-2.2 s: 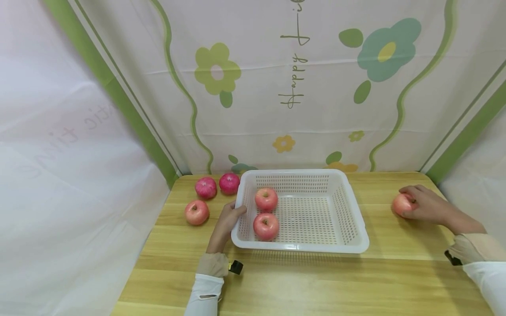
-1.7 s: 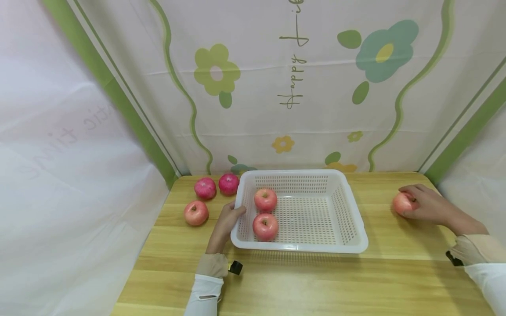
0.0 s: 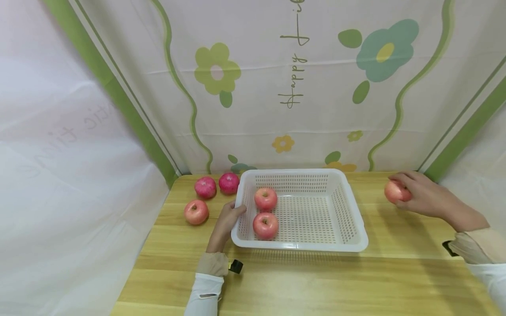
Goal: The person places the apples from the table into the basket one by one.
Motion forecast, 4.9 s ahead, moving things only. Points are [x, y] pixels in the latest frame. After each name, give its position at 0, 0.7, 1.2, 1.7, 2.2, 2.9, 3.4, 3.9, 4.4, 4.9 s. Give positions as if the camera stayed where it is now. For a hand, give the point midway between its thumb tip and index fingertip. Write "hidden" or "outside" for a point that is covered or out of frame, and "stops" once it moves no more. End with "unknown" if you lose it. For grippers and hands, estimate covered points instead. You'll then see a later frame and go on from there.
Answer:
pinkish-red apple: [397, 191] [391, 188] [385, 184] [378, 182] [372, 180] [365, 176] [359, 175] [354, 175] [347, 175] [342, 174]
right hand: [396, 193] [390, 189] [384, 187] [377, 183] [371, 182] [363, 178] [357, 176] [352, 176] [344, 176] [339, 177]

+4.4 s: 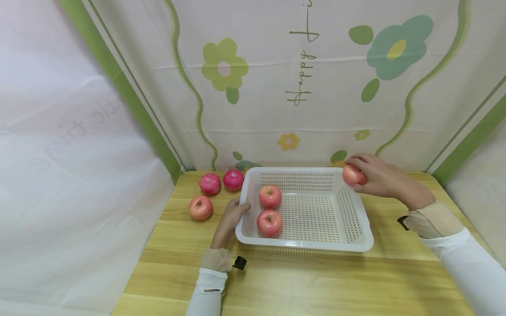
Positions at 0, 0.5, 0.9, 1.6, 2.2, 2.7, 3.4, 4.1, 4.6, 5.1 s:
pinkish-red apple: [354, 175] [349, 174] [343, 175] [333, 175] [327, 177] [322, 178] [312, 181] [306, 183] [301, 185] [299, 189]
right hand: [351, 176] [346, 176] [340, 176] [331, 177] [324, 179] [319, 180] [309, 182] [301, 186] [298, 188] [295, 191]

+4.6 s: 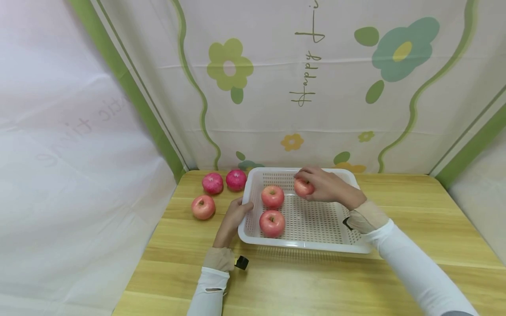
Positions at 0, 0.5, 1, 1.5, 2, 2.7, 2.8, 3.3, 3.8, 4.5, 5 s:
pinkish-red apple: [304, 186] [302, 189] [300, 191] [298, 195] stops
right hand: [301, 189] [298, 191] [295, 194] [293, 198] [291, 201] [292, 201] [291, 201] [291, 201] [293, 199] [299, 196] [310, 190]

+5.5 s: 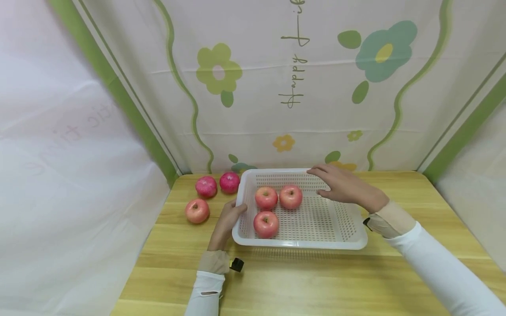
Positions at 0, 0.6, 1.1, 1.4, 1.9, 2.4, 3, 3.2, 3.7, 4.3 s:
left hand: [245, 205] [246, 205] [246, 206] [246, 206] [246, 205] [246, 205] [246, 205] [246, 206] [244, 202] [229, 193]
right hand: [314, 183] [335, 183] [346, 184] [349, 188] [348, 193] [350, 194] [349, 197] stops

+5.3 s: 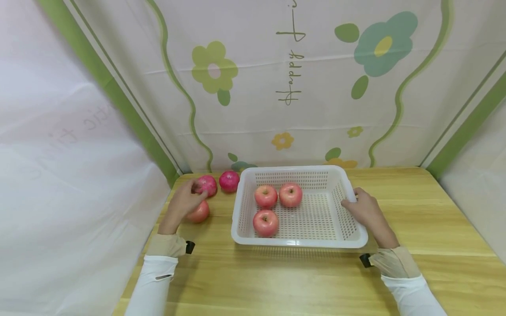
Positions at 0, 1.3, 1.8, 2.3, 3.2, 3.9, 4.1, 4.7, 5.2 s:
pinkish-red apple: [198, 211] [198, 209] [198, 209] [198, 209] [198, 204] [201, 198] [203, 197] [209, 195] [211, 194]
left hand: [202, 190] [204, 208] [204, 208] [204, 208] [204, 203] [209, 197] [211, 196] [216, 196] [218, 195]

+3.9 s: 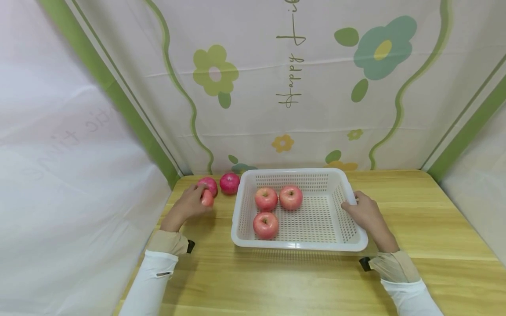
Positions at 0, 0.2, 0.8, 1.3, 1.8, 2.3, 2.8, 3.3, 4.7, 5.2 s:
pinkish-red apple: [202, 199] [203, 198] [209, 197] [211, 195] [215, 195] [220, 195] [227, 195] [234, 195] [248, 195] [256, 197]
left hand: [209, 198] [211, 198] [216, 197] [218, 197] [221, 196] [226, 196] [236, 197] [241, 198] [256, 199] [263, 201]

